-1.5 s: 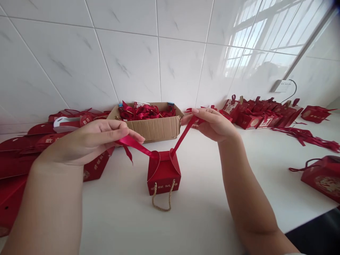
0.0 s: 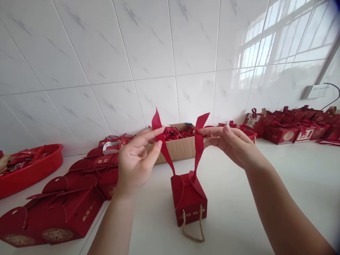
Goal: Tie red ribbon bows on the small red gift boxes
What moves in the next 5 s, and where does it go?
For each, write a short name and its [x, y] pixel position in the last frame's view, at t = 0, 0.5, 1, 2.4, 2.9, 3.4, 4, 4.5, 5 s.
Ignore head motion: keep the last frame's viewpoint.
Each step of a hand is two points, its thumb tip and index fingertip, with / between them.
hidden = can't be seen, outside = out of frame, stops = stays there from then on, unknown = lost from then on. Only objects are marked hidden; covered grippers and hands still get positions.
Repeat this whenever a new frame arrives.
small red gift box with gold rope handle: [189, 199] [189, 201] [191, 214] [190, 206] stops
red satin ribbon: [184, 170] [186, 173] [188, 182] [201, 174] [199, 173] [188, 180] [190, 153] [192, 156] [188, 159]
left hand: [162, 144]/[163, 128] [160, 142]/[157, 125] [160, 144]/[156, 125] unknown
right hand: [223, 126]/[199, 132] [226, 126]/[204, 124] [224, 132]/[215, 126] [221, 129]/[210, 124] [215, 127]/[206, 126] [207, 134]/[200, 129] [195, 142]/[190, 138] [190, 149]/[184, 148] [189, 159]/[180, 154]

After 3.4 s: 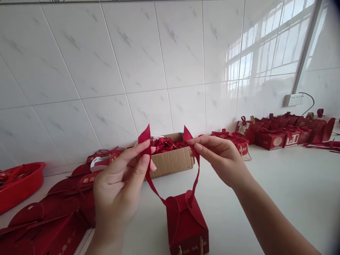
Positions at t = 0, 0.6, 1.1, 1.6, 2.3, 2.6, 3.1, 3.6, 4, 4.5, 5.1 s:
red satin ribbon: [180, 200] [176, 170] [181, 172] [178, 176] [172, 173] [171, 165] [180, 180] [182, 209] [183, 202] stops
right hand: [198, 147]/[190, 143] [187, 156]/[181, 151] [181, 164]/[173, 163] [179, 175]/[169, 171] [187, 167]/[174, 172] [183, 163]/[170, 166] [218, 165]/[208, 163] [237, 191]/[236, 197] [229, 196]/[227, 200] stops

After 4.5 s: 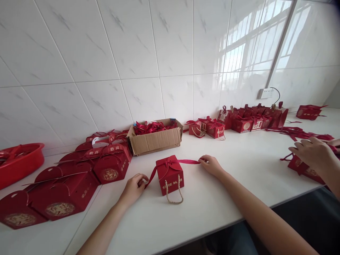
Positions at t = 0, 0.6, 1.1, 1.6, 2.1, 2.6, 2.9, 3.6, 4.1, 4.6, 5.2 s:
left hand: [144, 183]/[148, 182] [145, 181]/[144, 177] [149, 178]/[147, 172] [151, 178]/[150, 176] [161, 172]/[157, 167] [165, 171]/[159, 169] [164, 170]/[162, 171] [164, 170]/[153, 178] [159, 166]/[153, 175] [165, 169]/[163, 171] [165, 169]/[163, 170]
right hand: [201, 160]/[199, 163] [201, 160]/[199, 163] [201, 160]/[198, 162] [202, 161]/[199, 162] [187, 154]/[185, 156] [175, 163]/[182, 167] [175, 163]/[183, 168] [177, 165]/[188, 169] [181, 160]/[190, 164] [176, 170]/[174, 158] [177, 171]/[174, 158]

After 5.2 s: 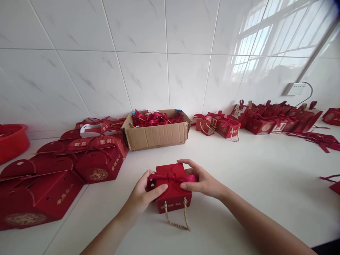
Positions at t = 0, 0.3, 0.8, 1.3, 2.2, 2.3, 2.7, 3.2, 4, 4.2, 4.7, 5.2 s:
small red gift box with gold rope handle: [173, 188] [172, 189] [172, 188] [173, 189] [176, 197] stops
red satin ribbon: [172, 177] [170, 179] [173, 178] [173, 179] [183, 174] [185, 172] [184, 171] [174, 176] [170, 177] [174, 174] [178, 176] [180, 172]
left hand: [167, 182]/[163, 180] [165, 184]/[162, 182] [159, 176]/[151, 188] [156, 174]/[147, 188] [159, 174]/[155, 167] [168, 174]/[165, 165] [176, 160]/[175, 162] [167, 161]/[166, 160] [156, 179]/[148, 183] [158, 175]/[152, 184] [176, 174]/[183, 176] [181, 145]/[179, 140]
right hand: [183, 186]/[178, 163] [181, 186]/[178, 164] [189, 161]/[194, 172] [188, 173]/[196, 178] [196, 171]/[186, 172] [193, 169]/[182, 166] [190, 166]/[182, 163] [181, 169]/[183, 176] [172, 175]/[172, 181] [177, 172]/[177, 179] [182, 177]/[176, 182] [180, 173]/[181, 187]

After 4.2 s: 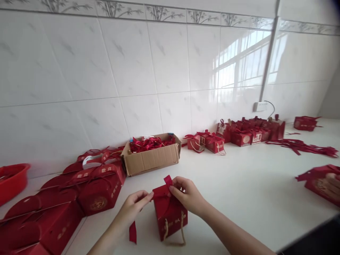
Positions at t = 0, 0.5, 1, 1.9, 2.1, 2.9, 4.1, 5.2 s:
small red gift box with gold rope handle: [171, 211] [171, 211] [171, 211] [171, 211] [171, 211] [171, 211] [175, 220] [173, 226]
red satin ribbon: [167, 189] [169, 188] [170, 186] [167, 193] [168, 193] [168, 195] [174, 204] [166, 211]
left hand: [155, 192]/[151, 203] [167, 187]/[173, 188] [171, 164]/[169, 160] [168, 193]/[164, 195] [167, 195]/[164, 198] [167, 192]/[165, 187] [167, 199]/[171, 203] [161, 196]/[165, 202]
right hand: [170, 187]/[170, 194] [174, 192]/[169, 196] [172, 188]/[174, 200] [172, 192]/[167, 191] [172, 197]/[166, 195] [170, 192]/[171, 204] [175, 189]/[176, 189] [178, 212]/[163, 223]

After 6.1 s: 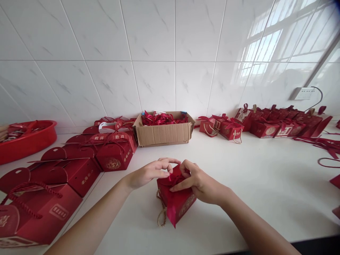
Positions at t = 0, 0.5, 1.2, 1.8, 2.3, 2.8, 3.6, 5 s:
red satin ribbon: [173, 183] [174, 183] [179, 181] [179, 183] [180, 182] [179, 180] [182, 186] [175, 189]
left hand: [169, 173]/[171, 181] [174, 171]/[169, 185] [181, 171]/[167, 180] [182, 175]/[175, 178] [183, 177]/[178, 179] [178, 173]/[172, 180] [183, 180]/[178, 183] [167, 159]/[166, 175]
right hand: [186, 183]/[169, 191] [186, 182]/[170, 192] [187, 169]/[189, 167] [184, 170]/[197, 167] [188, 167]/[200, 166] [191, 161]/[194, 166] [194, 177]/[208, 176] [179, 185]/[179, 187]

